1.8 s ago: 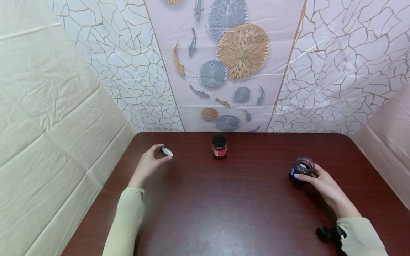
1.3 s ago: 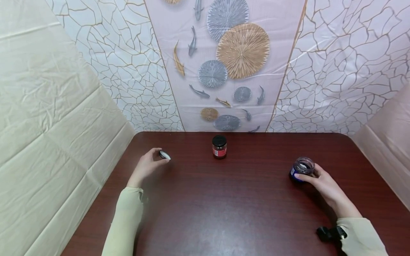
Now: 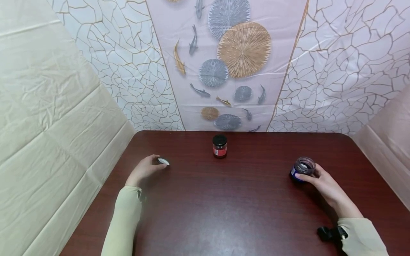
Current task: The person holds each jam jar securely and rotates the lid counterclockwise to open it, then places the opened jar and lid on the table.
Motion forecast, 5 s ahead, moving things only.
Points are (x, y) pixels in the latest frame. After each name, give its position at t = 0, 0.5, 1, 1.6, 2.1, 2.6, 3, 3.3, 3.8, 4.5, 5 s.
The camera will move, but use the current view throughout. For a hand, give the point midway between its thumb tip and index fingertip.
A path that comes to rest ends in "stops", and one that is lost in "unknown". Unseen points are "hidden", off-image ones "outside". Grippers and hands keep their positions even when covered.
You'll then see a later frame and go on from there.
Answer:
left hand: (167, 160) (166, 163) (164, 166) (164, 164) (164, 153) (171, 142) (180, 138) (189, 139) (194, 142) (201, 147) (203, 149)
right hand: (301, 167) (303, 167) (303, 167) (307, 167) (324, 155) (321, 136) (300, 132) (279, 134) (260, 131) (239, 137) (231, 143)

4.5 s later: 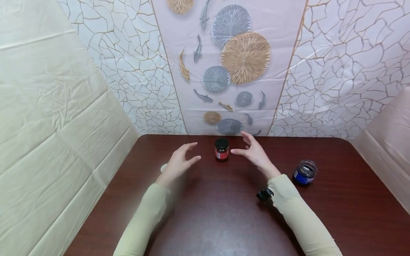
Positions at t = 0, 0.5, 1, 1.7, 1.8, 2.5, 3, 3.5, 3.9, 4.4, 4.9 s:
red-labeled jam jar with black lid: (222, 150) (222, 150) (222, 150) (222, 149) (222, 149) (222, 149) (223, 150) (226, 152) (229, 151) (228, 147) (232, 140)
left hand: (203, 149) (206, 151) (206, 151) (205, 153) (205, 153) (204, 152) (206, 152) (206, 153) (207, 153) (207, 154) (211, 158)
right hand: (241, 140) (232, 146) (230, 150) (226, 151) (226, 151) (223, 150) (224, 153) (227, 154) (229, 153) (228, 149) (230, 143)

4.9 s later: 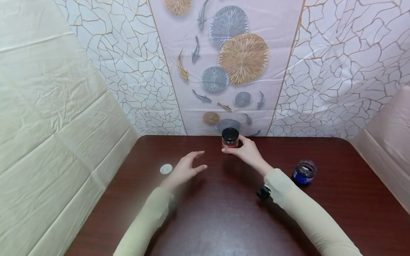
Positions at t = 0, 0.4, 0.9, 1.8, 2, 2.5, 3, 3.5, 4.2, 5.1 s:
red-labeled jam jar with black lid: (231, 141) (233, 141) (232, 148) (239, 158) (240, 160) (239, 164) (236, 175) (234, 182) (234, 181) (234, 178)
left hand: (210, 158) (213, 162) (215, 164) (219, 159) (223, 156) (233, 155) (239, 166) (238, 177) stops
right hand: (229, 144) (232, 143) (232, 151) (238, 161) (239, 162) (238, 167) (235, 178) (233, 186) (234, 184) (233, 181)

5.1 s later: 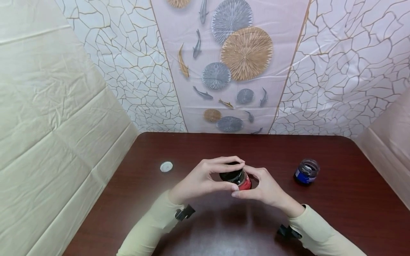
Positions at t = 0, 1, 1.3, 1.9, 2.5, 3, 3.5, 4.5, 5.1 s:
red-labeled jam jar with black lid: (236, 178) (236, 176) (235, 176) (238, 178) (236, 192) (237, 191) (238, 188) (241, 174) (239, 181)
left hand: (243, 178) (244, 176) (243, 174) (243, 174) (241, 188) (241, 187) (242, 186) (243, 171) (241, 178)
right hand: (235, 181) (235, 180) (235, 178) (237, 182) (239, 196) (239, 195) (238, 193) (240, 178) (239, 185)

